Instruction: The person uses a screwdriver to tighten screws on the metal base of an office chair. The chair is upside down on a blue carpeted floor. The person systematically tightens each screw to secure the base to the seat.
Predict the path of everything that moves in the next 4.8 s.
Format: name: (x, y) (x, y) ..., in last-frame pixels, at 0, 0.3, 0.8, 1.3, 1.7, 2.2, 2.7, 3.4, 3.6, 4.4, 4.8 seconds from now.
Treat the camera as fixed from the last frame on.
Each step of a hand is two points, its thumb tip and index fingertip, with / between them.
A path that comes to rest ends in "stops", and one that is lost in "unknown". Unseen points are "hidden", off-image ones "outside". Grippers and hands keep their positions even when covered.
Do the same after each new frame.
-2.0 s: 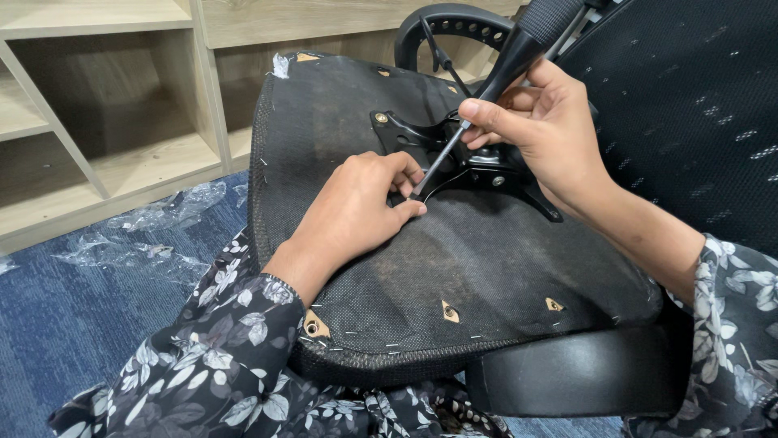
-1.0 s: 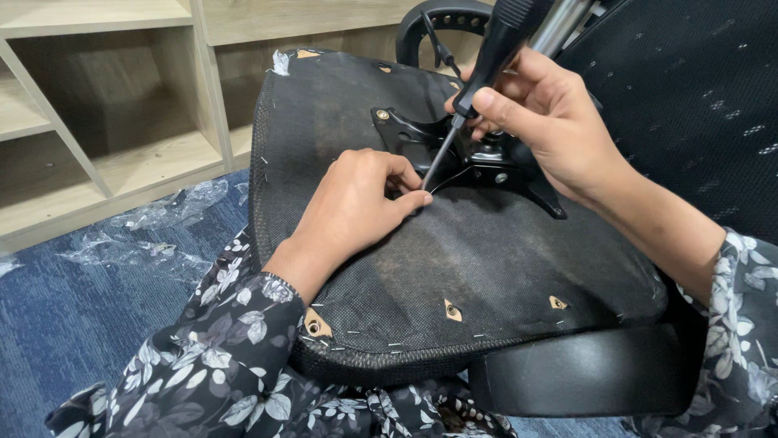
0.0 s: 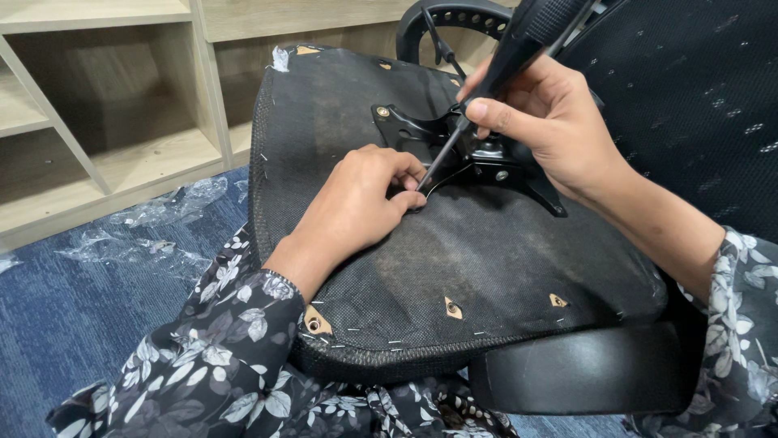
left hand: (423, 200)/(421, 184) (417, 197)/(423, 186) (423, 199)/(423, 184) (416, 198)/(426, 182) (418, 197)/(427, 178) (425, 202)/(429, 182) (420, 200)/(429, 185) (415, 195)/(430, 179) (415, 197)/(430, 181) (426, 199)/(432, 168) (420, 194)/(431, 168)
right hand: (472, 112)/(468, 89) (482, 111)/(460, 73) (472, 124)/(462, 89) (477, 113)/(457, 85) (478, 121)/(458, 88) (478, 120)/(459, 86) (492, 108)/(465, 61) (487, 110)/(467, 77) (487, 114)/(460, 82) (487, 117)/(463, 72) (479, 127)/(469, 90)

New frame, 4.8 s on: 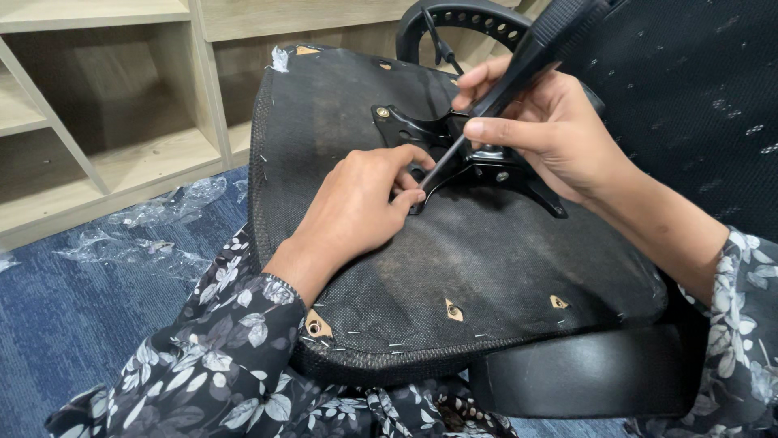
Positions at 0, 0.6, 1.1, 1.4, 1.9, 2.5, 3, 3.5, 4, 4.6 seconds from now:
black-handled screwdriver: (498, 95) (480, 93) (480, 93) (494, 92) (492, 90) (482, 95) stops
left hand: (418, 196)/(429, 170) (427, 205)/(425, 181) (425, 206)/(425, 178) (418, 200)/(426, 178) (418, 203)/(427, 175) (419, 202)/(426, 181) stops
right hand: (476, 129)/(466, 91) (479, 123)/(461, 89) (473, 128)/(454, 96) (476, 125)/(455, 96) (477, 127)/(459, 97) (472, 130)/(459, 99) (475, 124)/(464, 92) (480, 118)/(464, 92) (490, 115)/(463, 81) (490, 110)/(462, 76)

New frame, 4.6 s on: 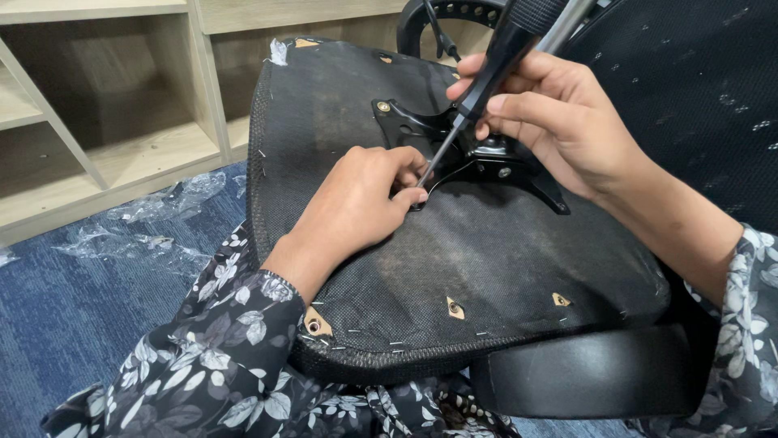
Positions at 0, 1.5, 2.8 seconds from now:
left hand: (424, 194)/(422, 177) (413, 199)/(424, 184) (408, 197)/(427, 179)

